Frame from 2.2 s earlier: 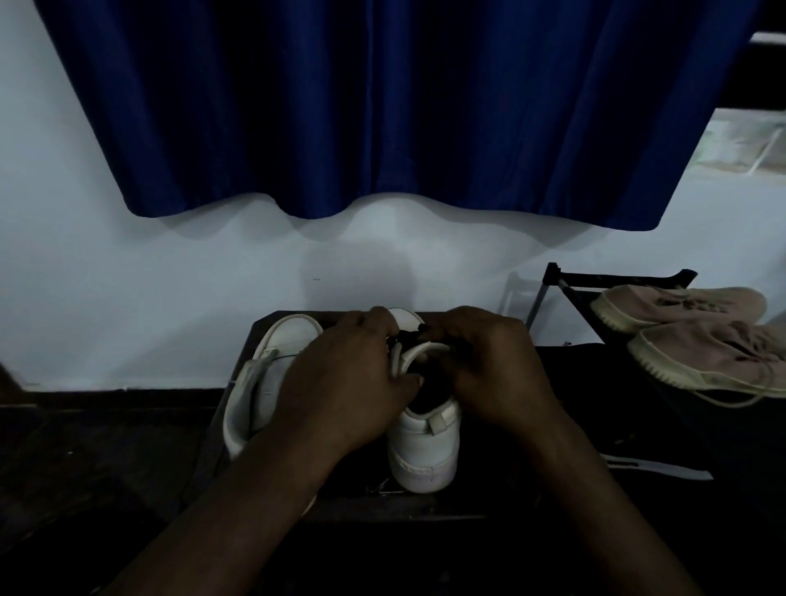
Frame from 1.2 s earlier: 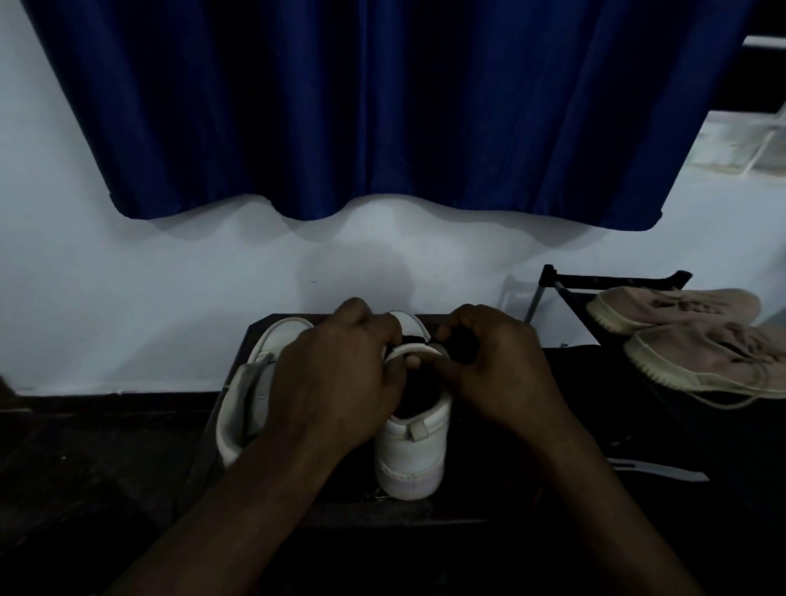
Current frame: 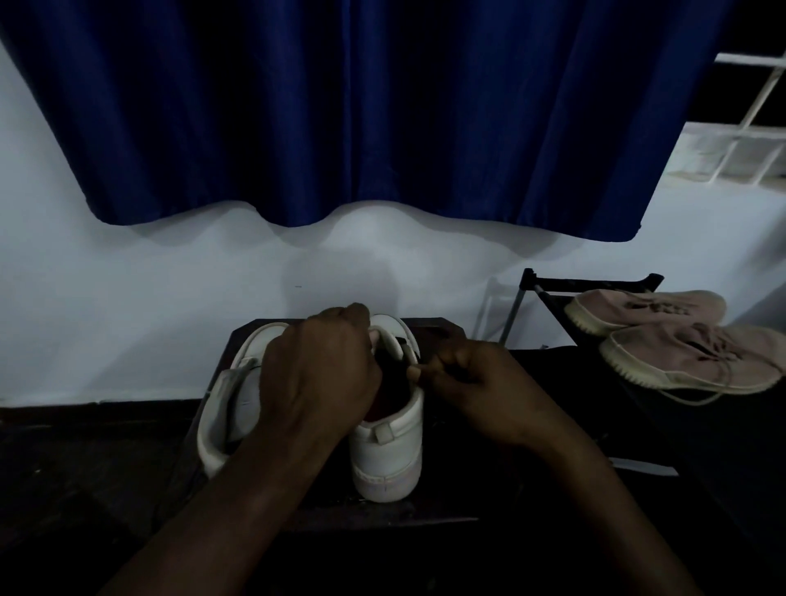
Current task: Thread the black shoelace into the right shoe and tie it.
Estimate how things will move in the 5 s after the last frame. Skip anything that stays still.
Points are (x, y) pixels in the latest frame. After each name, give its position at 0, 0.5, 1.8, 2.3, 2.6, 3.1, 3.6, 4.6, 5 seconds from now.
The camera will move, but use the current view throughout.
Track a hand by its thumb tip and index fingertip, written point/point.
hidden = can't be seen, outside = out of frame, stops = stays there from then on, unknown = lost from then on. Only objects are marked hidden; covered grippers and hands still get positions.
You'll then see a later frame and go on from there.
black shoelace: (403, 343) (396, 344) (450, 202) (455, 168) (454, 154) (457, 149) (442, 161) (442, 156) (435, 156)
left hand: (364, 345)/(355, 348) (384, 325)/(361, 335) outside outside outside outside outside outside outside
right hand: (411, 367)/(444, 397) (447, 329)/(434, 330) outside outside outside outside outside outside outside

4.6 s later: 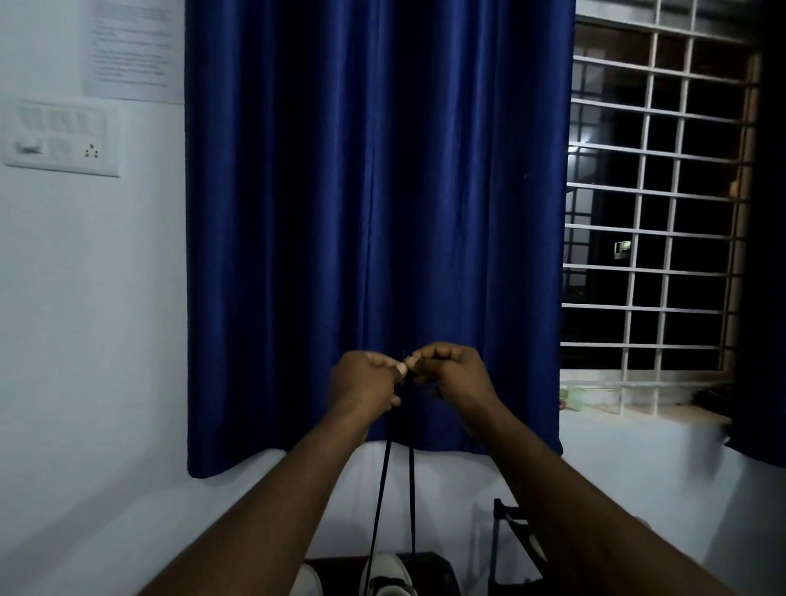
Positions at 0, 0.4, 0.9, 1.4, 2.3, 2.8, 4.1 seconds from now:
white sneaker: (388, 581) (388, 581) (388, 581) (388, 581) outside outside outside
black shoelace: (411, 477) (409, 476) (399, 485) (408, 524) (388, 588) (392, 587) (386, 584)
left hand: (401, 363)/(404, 367) (391, 369)/(403, 374) (351, 397)/(363, 408) (390, 534)/(404, 535) outside/(365, 591) outside/(374, 586) outside
right hand: (413, 363)/(408, 364) (409, 361)/(401, 363) (399, 490)/(393, 505) (420, 488)/(404, 490) outside/(399, 594) outside (400, 593)/(395, 575)

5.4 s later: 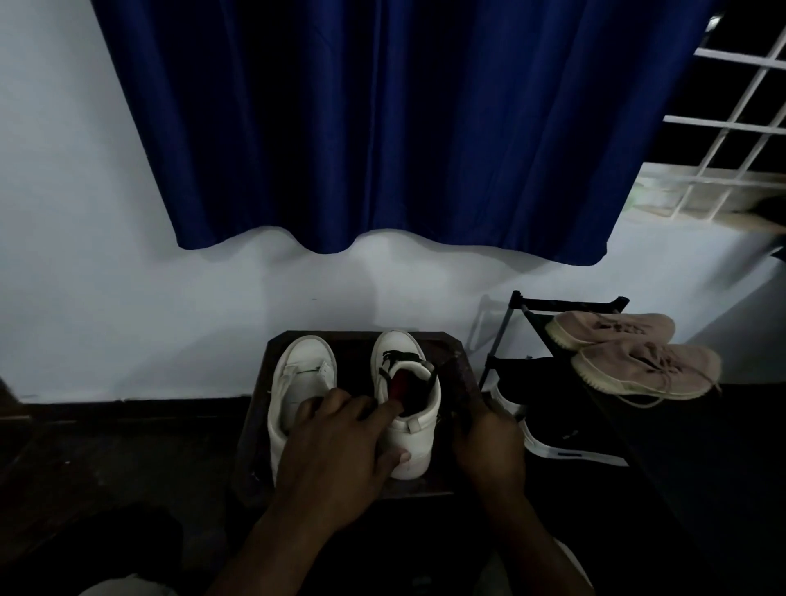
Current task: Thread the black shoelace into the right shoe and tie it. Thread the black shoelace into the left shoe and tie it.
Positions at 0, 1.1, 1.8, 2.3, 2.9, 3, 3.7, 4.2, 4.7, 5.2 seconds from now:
white sneaker: (404, 403) (422, 398) (451, 393) stops
white sneaker: (300, 399) (300, 399) (307, 413) (308, 414) (309, 416) (309, 416) (316, 421) stops
black shoelace: (403, 359) (403, 335) (440, 357) stops
black shoelace: hidden hidden hidden hidden (374, 361) (368, 344) (328, 317) (320, 314) (322, 304) (373, 334)
left hand: (405, 454)/(395, 409) (415, 456)/(414, 424) (311, 347)/(330, 343) (315, 362)/(325, 356) (315, 364)/(329, 362) (315, 340)/(322, 342) (291, 305)/(296, 306) (255, 298)/(262, 298) (253, 296)/(259, 297) (357, 334)/(364, 330)
right hand: (457, 418)/(463, 408) (422, 344)/(422, 353) (369, 357)/(378, 343) (375, 377)/(368, 362) (378, 363)/(364, 350) (377, 349)/(367, 340) (360, 344)/(368, 335) (388, 322)/(378, 330) (392, 327)/(393, 302) (391, 325)/(391, 303)

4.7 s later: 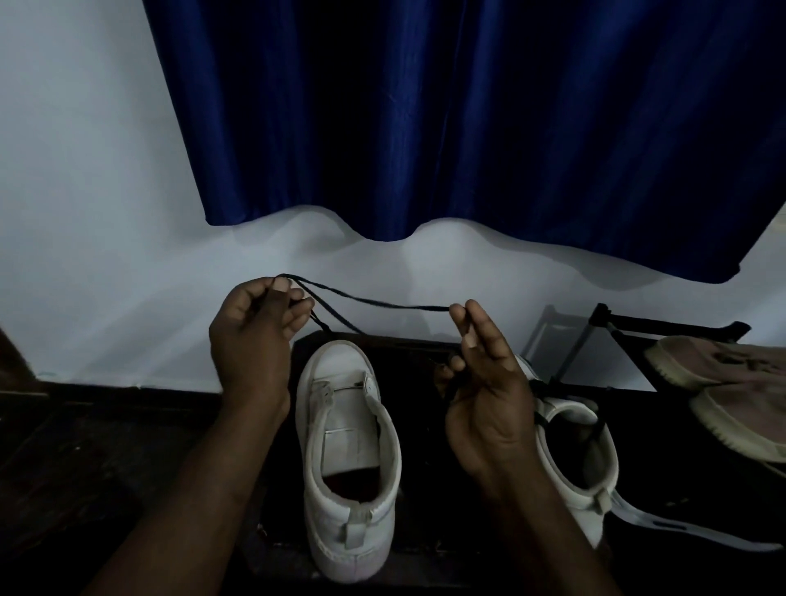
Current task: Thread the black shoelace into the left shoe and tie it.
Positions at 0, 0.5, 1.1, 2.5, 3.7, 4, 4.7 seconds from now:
black shoelace: (368, 302) (436, 349) (433, 327) (402, 351) (376, 372) (378, 380) (371, 382)
left hand: (281, 285)/(289, 286) (417, 348)/(426, 344) (434, 347)/(416, 350) (387, 335)/(385, 335) (362, 397)/(361, 373) stops
right hand: (460, 341)/(462, 308) (460, 339)/(459, 309) (514, 328)/(445, 305) (411, 383)/(423, 338) (388, 373)/(386, 377) (384, 379)/(383, 387) (379, 379)/(383, 391)

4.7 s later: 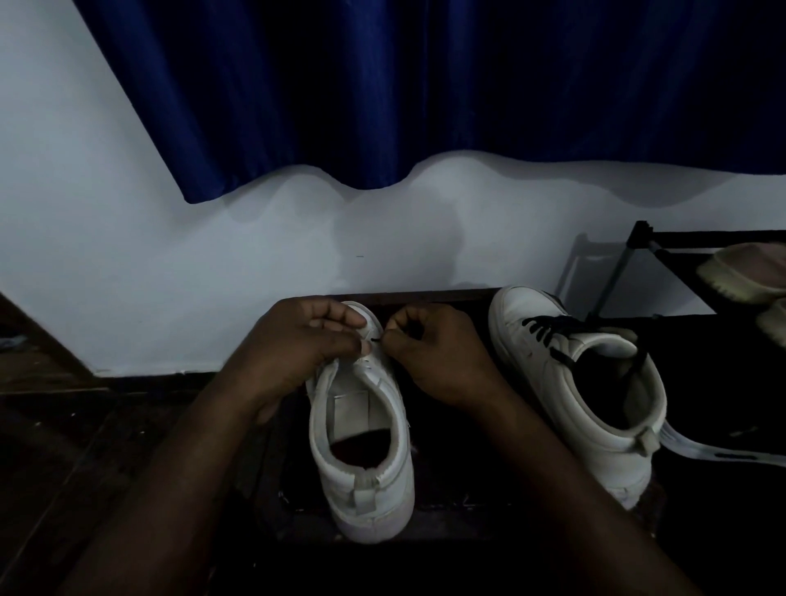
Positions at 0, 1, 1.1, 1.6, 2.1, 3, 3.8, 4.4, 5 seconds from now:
black shoelace: (377, 340) (364, 328) (348, 321) (338, 304) (331, 315) (322, 330) (318, 343) stops
left hand: (366, 352)/(365, 330) (368, 338)/(365, 334) (364, 338)/(365, 330) (330, 318)/(330, 313) (337, 327)/(333, 324) (290, 373)/(300, 370) (290, 369)/(312, 351) (293, 367)/(313, 353) (301, 347)/(312, 350)
right hand: (385, 336)/(390, 348) (368, 325)/(368, 327) (355, 325)/(356, 321) (340, 312)/(339, 313) (341, 320)/(334, 317) (332, 320)/(325, 323) (333, 344)/(331, 342) (331, 348)/(331, 343) (331, 353)/(328, 351)

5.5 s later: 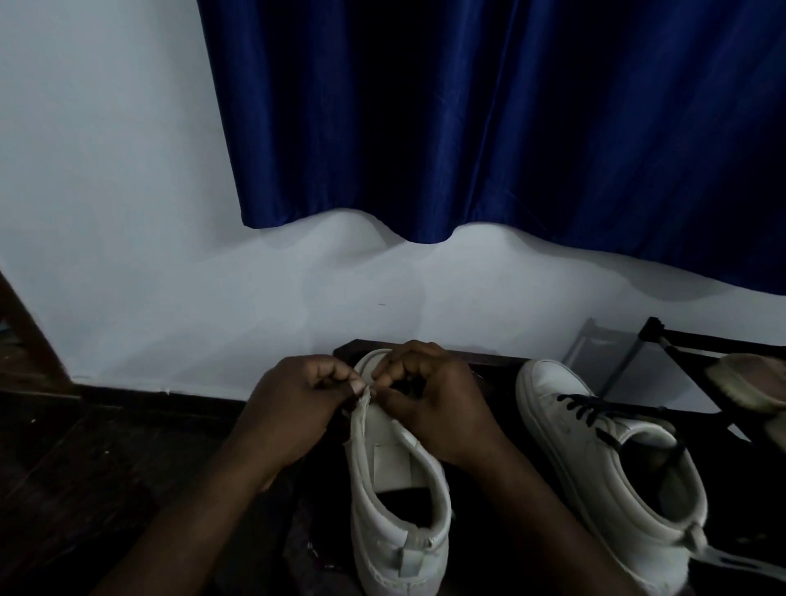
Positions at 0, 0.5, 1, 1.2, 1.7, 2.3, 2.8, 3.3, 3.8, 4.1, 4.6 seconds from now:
white sneaker: (397, 477) (396, 475) (395, 474) (396, 471) (397, 474) (397, 478) (395, 480) (398, 477) (398, 477) (379, 473) (365, 497)
black shoelace: (367, 387) (298, 354) (362, 391) (360, 393) (327, 399) (363, 390) (294, 347) (379, 395) (391, 394) (361, 391) (341, 408)
left hand: (358, 382)/(368, 392) (214, 333)/(219, 319) (355, 399)/(360, 401) (346, 395)/(350, 404) (303, 337)/(310, 342) (359, 391)/(366, 391) (205, 326)/(222, 323) (361, 363)/(360, 374) (339, 382)/(347, 390) (294, 310)/(303, 326) (261, 267)/(276, 274)
right hand: (377, 390)/(380, 389) (383, 394)/(375, 387) (384, 395)/(373, 388) (384, 393)/(373, 386) (388, 394)/(376, 387) (384, 395)/(374, 388) (381, 396)/(379, 388) (423, 360)/(416, 359) (434, 361)/(436, 379) (525, 307)/(518, 293) (509, 304)/(494, 281)

